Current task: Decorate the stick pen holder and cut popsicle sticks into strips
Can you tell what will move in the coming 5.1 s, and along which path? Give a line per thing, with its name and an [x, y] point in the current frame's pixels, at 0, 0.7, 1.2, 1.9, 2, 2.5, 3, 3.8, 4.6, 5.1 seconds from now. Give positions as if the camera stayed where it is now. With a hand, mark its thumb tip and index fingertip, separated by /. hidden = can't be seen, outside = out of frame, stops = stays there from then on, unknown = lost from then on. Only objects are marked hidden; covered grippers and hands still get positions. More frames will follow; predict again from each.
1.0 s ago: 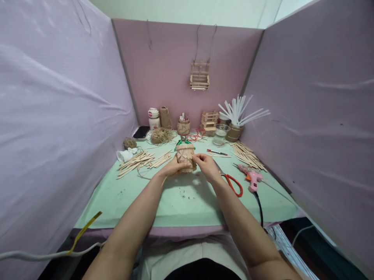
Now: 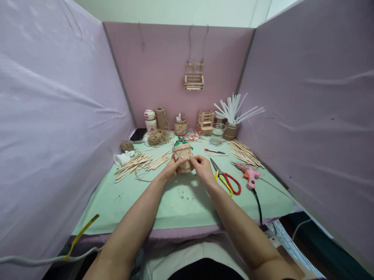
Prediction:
decorated popsicle stick pen holder: [183, 159] [184, 160] [185, 160] [176, 154] [176, 155] [179, 152] [191, 144] [200, 145] [172, 144] [167, 142]
left hand: [188, 158]/[185, 150] [184, 155]/[186, 152] [183, 154]/[186, 152] [166, 148]/[180, 150] [165, 148]/[180, 150] [164, 149]/[181, 151] [169, 150]/[179, 152] [182, 163]/[188, 154] [180, 155]/[170, 146] [175, 152]/[162, 144]
right hand: [190, 157]/[190, 162] [189, 157]/[194, 159] [189, 156]/[194, 158] [183, 164]/[188, 157] [181, 166]/[186, 157] [185, 163]/[187, 153] [198, 155]/[194, 153] [208, 154]/[196, 153] [191, 158]/[188, 162] [190, 160]/[187, 162]

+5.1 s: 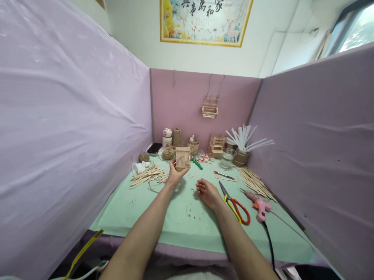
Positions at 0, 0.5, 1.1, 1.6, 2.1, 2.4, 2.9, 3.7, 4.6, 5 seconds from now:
decorated popsicle stick pen holder: [182, 158] [182, 157] [178, 153] [179, 153] [180, 156] [181, 156] [180, 156] [172, 154] [179, 157] [180, 159]
left hand: [189, 168]/[178, 159] [187, 166]/[177, 158] [178, 163]/[173, 154] [173, 162]/[179, 159] [181, 166]/[178, 160] [184, 167]/[177, 160] [180, 166]/[180, 161] [164, 162]/[172, 155] [166, 160]/[172, 155] [171, 161]/[172, 155]
right hand: [201, 178]/[197, 180] [200, 179]/[197, 182] [198, 180]/[196, 182] [192, 172]/[193, 172] [187, 167]/[193, 163] [187, 165]/[187, 168] [188, 168]/[187, 168] [204, 169]/[204, 168] [192, 172]/[193, 174] [192, 172]/[193, 173]

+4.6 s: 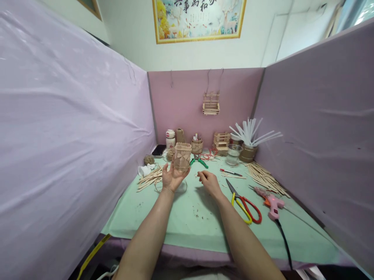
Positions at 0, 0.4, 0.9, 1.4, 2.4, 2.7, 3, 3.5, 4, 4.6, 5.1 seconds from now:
decorated popsicle stick pen holder: [182, 157] [183, 159] [194, 163] [190, 161] [184, 161] [176, 162] [173, 168] [193, 164] [222, 147] [230, 146] [222, 142]
left hand: [169, 162]/[175, 156] [175, 162]/[175, 156] [187, 166]/[193, 163] [184, 166]/[190, 161] [182, 165]/[190, 161] [179, 166]/[187, 162] [181, 169]/[189, 167] [187, 167]/[191, 162] [192, 169]/[192, 172] [192, 171]/[193, 177] [201, 167]/[199, 160]
right hand: [197, 172]/[198, 173] [197, 172]/[198, 173] [203, 163]/[206, 165] [222, 160]/[220, 169] [198, 158]/[202, 163] unknown

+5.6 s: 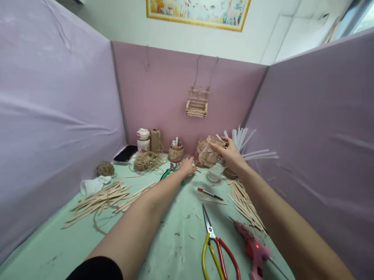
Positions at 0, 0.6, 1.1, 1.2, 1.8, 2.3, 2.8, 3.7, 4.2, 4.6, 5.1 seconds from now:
decorated popsicle stick pen holder: [211, 152] [194, 149] [190, 155] stops
tangled red string: [196, 164] [195, 178] [194, 180] [194, 180] [191, 179] stops
loose piece of jute twine: [98, 224] [98, 224] [98, 224] [98, 224] [98, 224] [98, 224] [98, 224] [114, 182] [121, 166] stops
left hand: [196, 166]/[194, 161] [195, 185]/[196, 178] [192, 189]/[193, 180] [192, 189]/[193, 180] [192, 189]/[195, 190] [168, 261]/[169, 265] [143, 260]/[146, 265] unknown
right hand: [211, 144]/[219, 137] [190, 145]/[199, 136] [190, 153]/[192, 148] [190, 154]/[192, 148] [191, 174]/[192, 172] [167, 265]/[169, 272] outside outside [212, 272]/[212, 257] [172, 230]/[172, 233] [181, 200]/[180, 199]

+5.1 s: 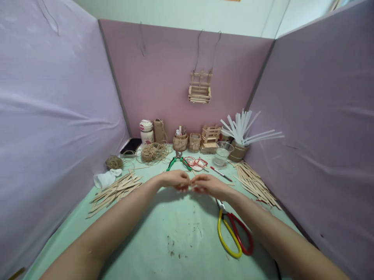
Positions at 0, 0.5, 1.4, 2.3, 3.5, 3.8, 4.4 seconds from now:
decorated popsicle stick pen holder: [195, 142] [195, 142] [195, 142] [195, 142] [182, 182] [180, 184] [186, 190]
left hand: [190, 185]/[190, 184] [186, 179]/[185, 177] [188, 180]/[190, 181] [178, 188]/[181, 193] [172, 181]/[173, 175] [165, 175]/[179, 177] [171, 180]/[192, 197]
right hand: [193, 183]/[191, 183] [191, 185]/[194, 185] [193, 178]/[191, 178] [199, 175]/[199, 184] [197, 169]/[198, 163] [196, 174]/[196, 184] [184, 183]/[186, 172]

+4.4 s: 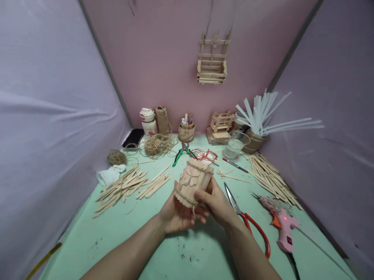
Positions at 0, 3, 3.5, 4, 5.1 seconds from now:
decorated popsicle stick pen holder: [193, 184] [192, 190] [191, 189] [192, 189] [182, 177]
left hand: [178, 180]/[203, 199] [133, 136]/[133, 139] [128, 138]/[127, 138] [168, 175]/[174, 169] [175, 198]/[183, 178]
right hand: [194, 189]/[196, 172] [189, 196]/[201, 172] [188, 195]/[201, 171] [189, 195]/[200, 169] [207, 192]/[210, 193]

